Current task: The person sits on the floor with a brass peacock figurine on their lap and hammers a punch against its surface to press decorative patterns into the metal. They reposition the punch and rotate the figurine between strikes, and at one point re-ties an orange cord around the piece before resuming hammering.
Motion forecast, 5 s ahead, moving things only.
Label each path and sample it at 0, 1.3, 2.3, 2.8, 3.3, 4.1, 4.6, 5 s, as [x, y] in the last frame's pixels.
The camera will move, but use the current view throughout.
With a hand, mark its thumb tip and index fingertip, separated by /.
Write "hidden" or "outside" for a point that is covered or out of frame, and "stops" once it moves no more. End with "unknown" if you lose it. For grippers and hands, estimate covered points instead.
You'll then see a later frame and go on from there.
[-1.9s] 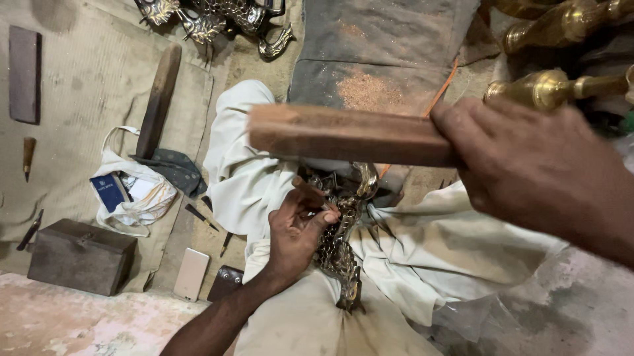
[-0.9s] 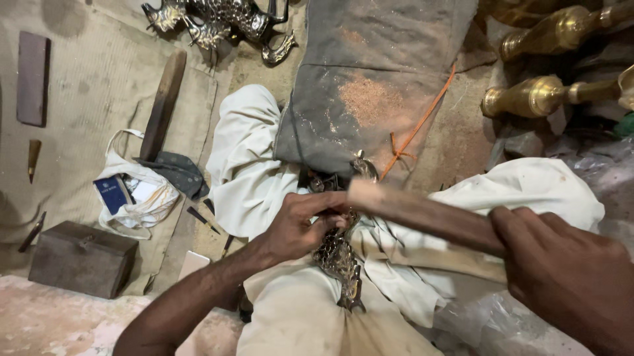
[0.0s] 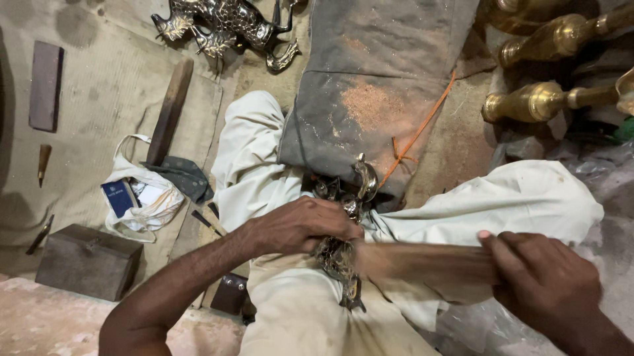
wooden mallet stick: [451, 265] [412, 142] [437, 226] [483, 172] [524, 124] [446, 158] stops
engraved dark metal horse figurine: [340, 252] [342, 246] [335, 251] [333, 240] [310, 222] [256, 204] [388, 106] [400, 89]
brown metal punch: hidden [326, 205] [309, 198] [302, 195] [290, 193] [222, 139] [409, 87] [383, 130]
orange cord: [424, 125] [424, 125] [424, 125] [424, 125] [424, 125] [424, 125] [424, 125] [410, 157]
left hand: [320, 244]/[361, 236] [335, 228]/[333, 202] [333, 233]/[345, 213] [314, 212]/[312, 210] [313, 227]/[303, 207] [258, 191]/[263, 154] [380, 129]/[378, 86] [392, 108]/[386, 65]
right hand: [494, 269]/[493, 237] [469, 182]/[455, 146] [493, 259]/[483, 220] [524, 217]/[521, 176] [497, 219]/[503, 185] [455, 208]/[460, 180] [421, 151]/[416, 116] [382, 165]/[371, 140]

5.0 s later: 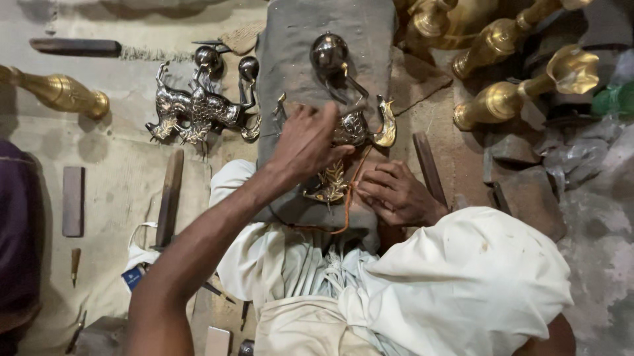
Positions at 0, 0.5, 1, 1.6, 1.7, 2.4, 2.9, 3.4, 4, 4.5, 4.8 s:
engraved dark metal horse figurine: [347, 129] [324, 132] stops
brown metal punch: [351, 167] [339, 214] [234, 197] [208, 160] [206, 162] [200, 172] [316, 169] [314, 192] [138, 270] [203, 300] [207, 286]
orange cord: [352, 188] [352, 210] [335, 182] [349, 164] [352, 166] [342, 169] [345, 177] [351, 190] stops
left hand: [353, 145]/[333, 112] [360, 233]/[346, 207] [265, 192]/[249, 184] [246, 153]/[233, 151] [242, 151]/[227, 152] [232, 160]/[219, 163] [309, 188]/[307, 178] [317, 201]/[316, 190] [149, 254]/[133, 241] [224, 288]/[223, 287] [219, 286]/[218, 287]
right hand: [361, 198]/[339, 178] [375, 201]/[366, 189] [432, 167]/[432, 162] [401, 208]/[400, 200] [403, 201]/[402, 192] [372, 171]/[360, 161] [392, 192]/[391, 183] [407, 186]/[399, 181] [419, 167]/[423, 156] [412, 166]/[414, 146] [410, 170]/[412, 147]

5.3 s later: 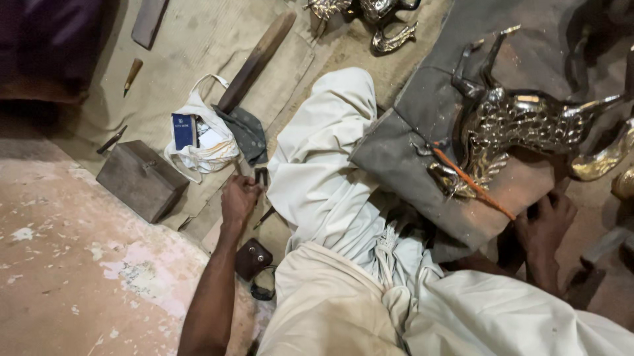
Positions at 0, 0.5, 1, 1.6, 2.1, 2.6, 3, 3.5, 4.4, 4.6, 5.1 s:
wooden mallet stick: hidden [544, 203] [620, 238] outside [600, 205] [606, 206] [602, 205] [579, 194] [602, 203] [599, 203] [611, 209]
dark steel punch: [257, 178] [309, 150] [446, 78] [494, 129] [497, 126] [500, 122] [501, 141] [504, 141] stops
left hand: [267, 178]/[255, 173] [273, 208]/[269, 199] [404, 121]/[409, 78] [436, 146]/[458, 115] [443, 150]/[462, 132] [450, 145]/[473, 111] [442, 146]/[482, 122] [438, 147]/[473, 128] [450, 149]/[484, 121] [447, 148]/[486, 122] [433, 143]/[492, 121]
right hand: [511, 192]/[533, 177] [522, 193]/[558, 189] [591, 211]/[615, 214] [550, 216]/[580, 229] [565, 243]/[623, 193] [578, 252]/outside [583, 253]/outside [581, 248]/[629, 189] [575, 263]/[632, 207] [573, 265]/outside [574, 262]/outside

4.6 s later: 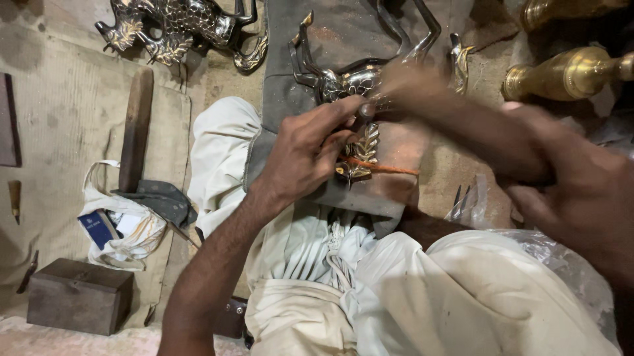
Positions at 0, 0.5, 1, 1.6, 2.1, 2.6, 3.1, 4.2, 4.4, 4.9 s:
wooden mallet stick: [480, 127] [486, 129] [479, 118] [501, 116] [478, 97] [423, 79] [434, 107] [445, 116] [445, 111] [446, 105]
dark steel punch: [362, 117] [365, 116] [360, 109] [367, 112] [332, 112] [323, 118] [317, 130] [319, 132] [321, 127] hidden
left hand: [344, 134]/[359, 97] [332, 134]/[364, 94] [338, 130]/[362, 89] [339, 134]/[362, 94] [341, 127]/[332, 94] [335, 130]/[321, 112] [337, 128]/[321, 106] [325, 134]/[326, 106] [325, 133]/[328, 107] [339, 127]/[326, 110]
right hand: [498, 184]/[516, 114] [495, 183]/[510, 109] [499, 167]/[503, 98] [516, 172]/[519, 112] [519, 136]/[512, 70] [509, 127]/[468, 65] [508, 140]/[486, 68] [508, 145]/[496, 96] [507, 142]/[492, 95] [497, 135]/[490, 71]

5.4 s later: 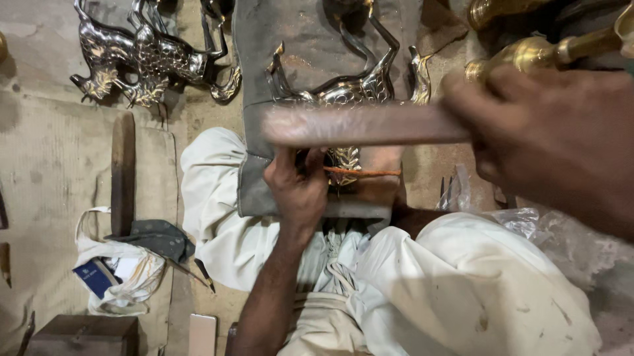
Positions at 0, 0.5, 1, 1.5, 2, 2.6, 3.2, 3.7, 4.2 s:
wooden mallet stick: [406, 124] [360, 145] [345, 148] [369, 135] [344, 144] [350, 149] [351, 155] [345, 159] [340, 108]
left hand: [316, 145]/[306, 129] [316, 150]/[293, 137] [308, 153]/[294, 150] [311, 149]/[292, 141] [307, 151]/[298, 149] [307, 146]/[293, 130] [315, 148]/[294, 133] [302, 151]/[278, 131] [309, 140]/[288, 133]
right hand: [473, 142]/[455, 92] [437, 148]/[379, 111] [446, 139]/[393, 96] [450, 142]/[396, 96] [457, 149]/[406, 95] [459, 150]/[406, 96] [446, 164]/[400, 105] [449, 145]/[388, 104] [418, 97]/[383, 47]

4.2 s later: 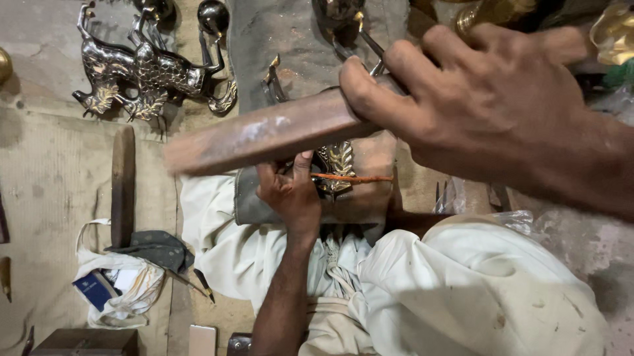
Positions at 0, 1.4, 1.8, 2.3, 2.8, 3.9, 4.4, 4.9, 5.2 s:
wooden mallet stick: [332, 117] [341, 141] [345, 133] [351, 113] [368, 49] [375, 69] [381, 85] [381, 74] [381, 90]
dark steel punch: hidden hidden hidden hidden [283, 98] [282, 105] [282, 112] [284, 105] [287, 110]
left hand: [304, 149]/[284, 143] [300, 154]/[284, 138] [302, 158]/[274, 146] [283, 141]/[268, 126] [300, 117]/[284, 88] [284, 120]/[282, 93] [277, 124]/[286, 91] [277, 121]/[290, 98] [275, 121]/[290, 100]
right hand: [405, 104]/[370, 59] [416, 125]/[392, 82] [419, 134]/[399, 89] [419, 130]/[397, 81] [426, 81]/[404, 31] [433, 98]/[423, 49] [435, 100]/[426, 55] [433, 107]/[423, 58] [435, 108]/[422, 58]

